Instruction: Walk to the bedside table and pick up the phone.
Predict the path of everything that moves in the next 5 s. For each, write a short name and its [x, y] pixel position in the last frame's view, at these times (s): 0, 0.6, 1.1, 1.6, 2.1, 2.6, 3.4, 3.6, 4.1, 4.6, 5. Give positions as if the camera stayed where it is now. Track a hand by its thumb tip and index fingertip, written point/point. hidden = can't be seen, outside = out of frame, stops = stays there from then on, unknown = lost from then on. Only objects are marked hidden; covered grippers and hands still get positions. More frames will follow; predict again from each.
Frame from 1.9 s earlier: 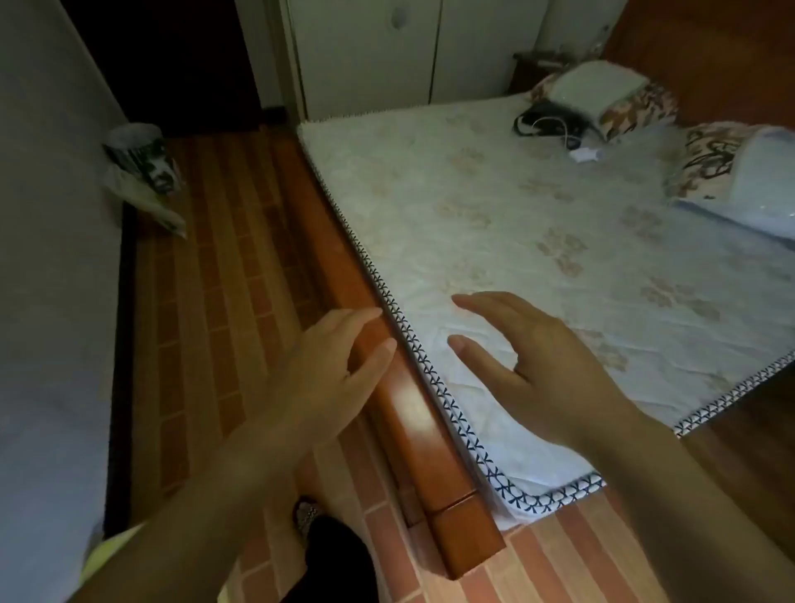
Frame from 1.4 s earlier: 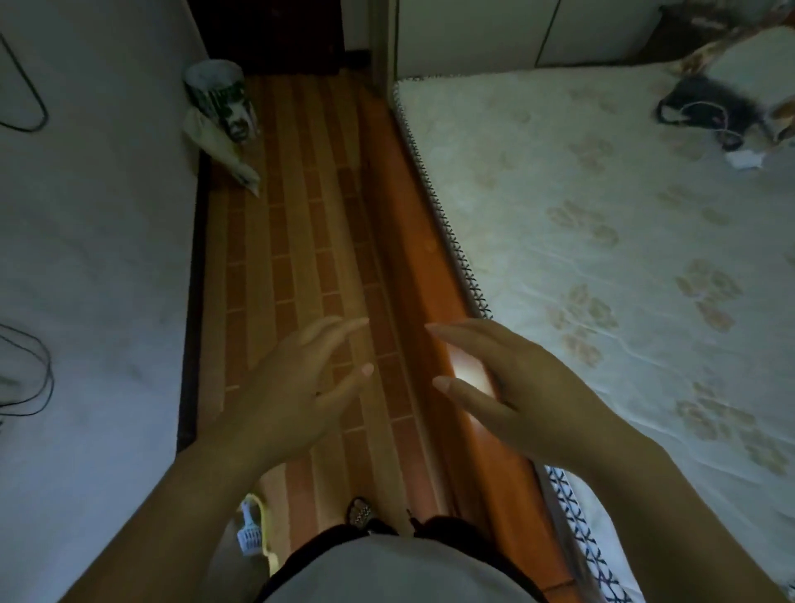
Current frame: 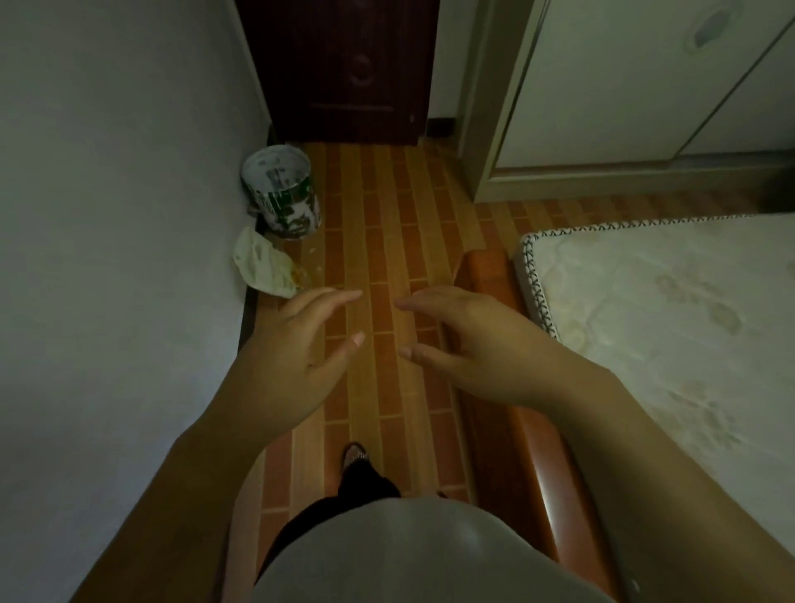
left hand: [363, 333]/[365, 287] [371, 73]/[378, 71] outside outside outside outside outside outside outside outside outside
right hand: [399, 348]/[390, 295] [398, 75]/[398, 62] outside outside outside outside outside outside outside outside outside

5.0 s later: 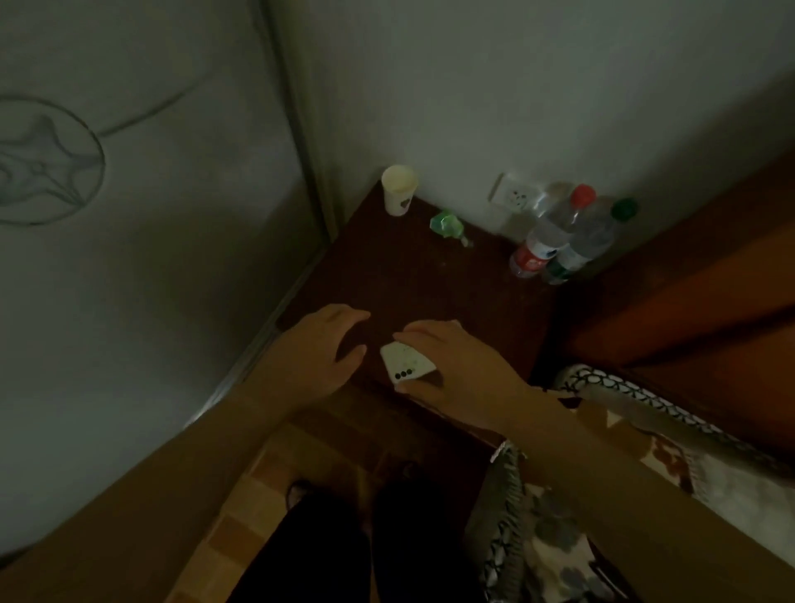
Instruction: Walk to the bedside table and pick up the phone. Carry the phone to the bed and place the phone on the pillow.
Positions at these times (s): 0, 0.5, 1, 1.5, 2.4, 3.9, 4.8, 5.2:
pale green smartphone: [419, 354] [419, 354] [425, 352] [415, 355] outside hidden hidden hidden
left hand: [368, 344]/[369, 308] [358, 367]/[357, 340] [350, 374]/[350, 346] [344, 358]/[342, 327] outside unknown
right hand: [395, 384]/[396, 328] [393, 395]/[391, 341] [392, 389]/[384, 341] [385, 373]/[397, 324] outside unknown

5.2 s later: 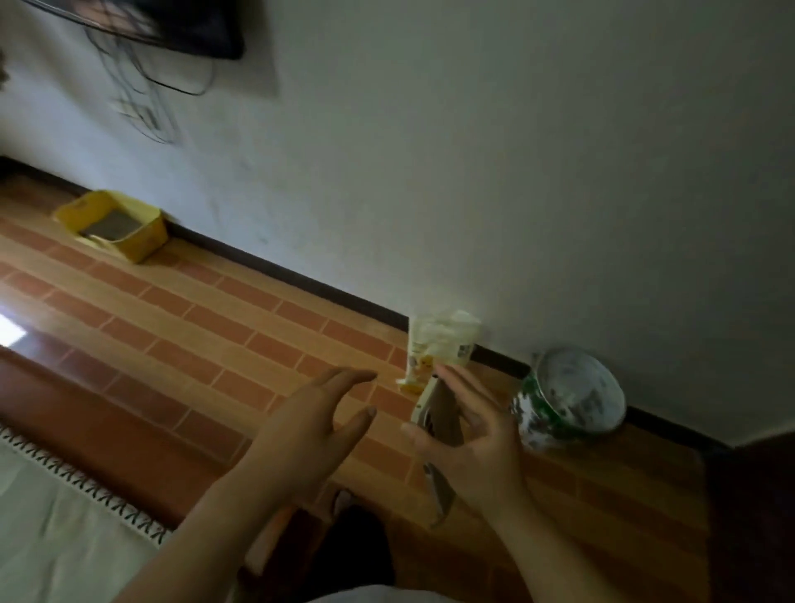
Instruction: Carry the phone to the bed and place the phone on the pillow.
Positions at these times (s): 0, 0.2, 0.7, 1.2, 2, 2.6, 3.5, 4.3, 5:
pale green smartphone: [436, 445] [388, 291] [283, 165] [187, 110] outside outside outside outside outside
left hand: [378, 410]/[383, 369] [331, 294]/[336, 262] [249, 176]/[244, 157] [160, 137]/[148, 126] outside outside outside outside outside
right hand: [403, 428]/[431, 362] [360, 282]/[382, 231] [263, 153]/[273, 134] [165, 98]/[168, 93] outside outside outside outside outside

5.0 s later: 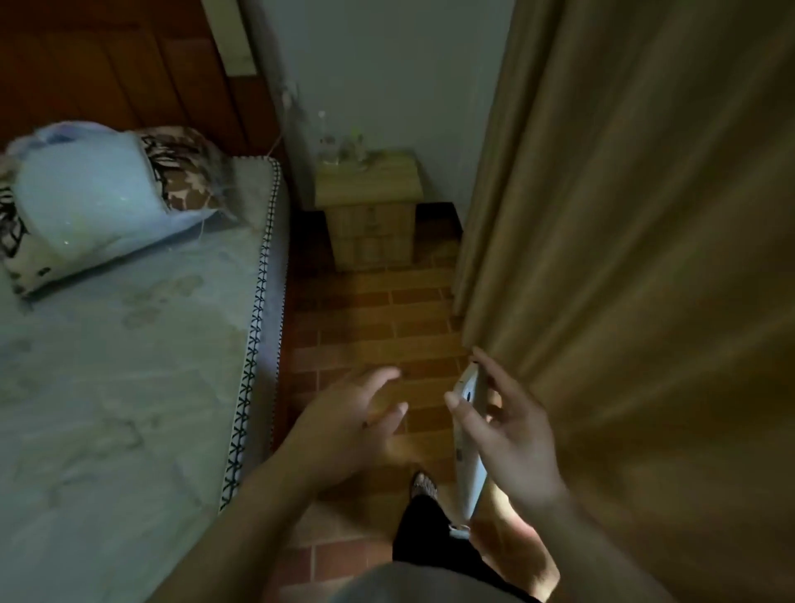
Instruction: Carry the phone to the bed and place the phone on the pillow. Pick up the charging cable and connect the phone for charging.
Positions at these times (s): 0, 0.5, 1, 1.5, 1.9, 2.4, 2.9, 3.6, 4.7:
pale green smartphone: [468, 441] [369, 227] [313, 136] [296, 94] [249, 97] [169, 112] [152, 154] stops
white charging cable: [230, 189] [230, 189] [230, 189] [230, 189] [230, 189] [230, 189] [230, 189] [230, 189] [239, 230]
left hand: [408, 404]/[406, 367] [325, 197]/[325, 182] [277, 111]/[279, 101] [263, 76]/[261, 69] [213, 86]/[207, 81] [129, 101]/[123, 99] [103, 131]/[95, 132] [130, 136]/[122, 138] [152, 242]/[146, 243]
right hand: [451, 402]/[473, 347] [344, 175]/[354, 154] [286, 86]/[298, 78] [270, 49]/[277, 47] [218, 55]/[219, 55] [135, 83]/[130, 69] [109, 129]/[110, 127] [145, 135]/[140, 134] [180, 246]/[178, 246]

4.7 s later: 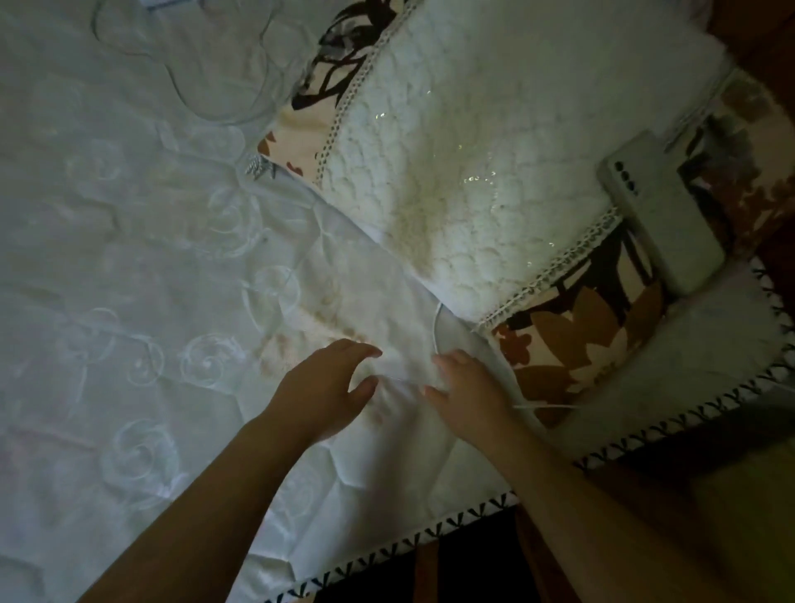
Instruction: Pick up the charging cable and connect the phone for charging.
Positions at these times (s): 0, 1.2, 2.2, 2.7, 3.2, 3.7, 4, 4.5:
pale green smartphone: [662, 214] [662, 214] [662, 214] [651, 217] [654, 214] [774, 200] outside outside
white charging cable: [537, 405] [492, 417] [749, 530] [763, 494] [769, 465] outside outside outside
left hand: [378, 374]/[383, 346] [337, 363]/[344, 337] [753, 282]/[782, 229] [675, 281]/[722, 212] [701, 282]/[724, 203] outside outside outside
right hand: [422, 380]/[432, 352] [394, 332]/[397, 327] outside outside outside outside outside outside

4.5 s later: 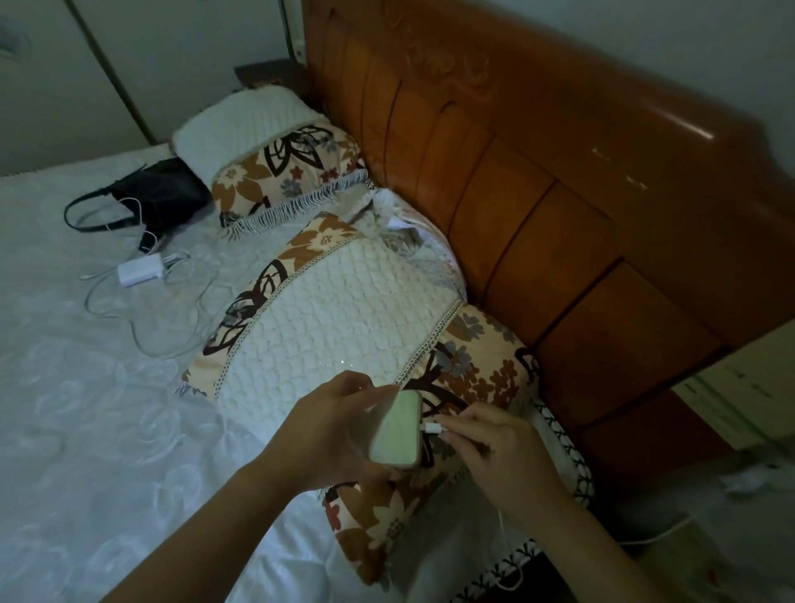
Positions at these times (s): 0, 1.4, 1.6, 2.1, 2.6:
pale green smartphone: [376, 428] [346, 447] [349, 436] [368, 384] [376, 373]
white charging cable: [507, 569] [506, 599] [507, 585] [498, 470] [497, 451]
left hand: [399, 479]/[406, 386] [393, 499]/[396, 408] [393, 486]/[398, 400] [406, 417]/[407, 353] [409, 395]/[409, 345]
right hand: [443, 438]/[433, 417] [425, 450]/[419, 437] [427, 442]/[422, 427] [447, 386]/[443, 375] [448, 383]/[443, 377]

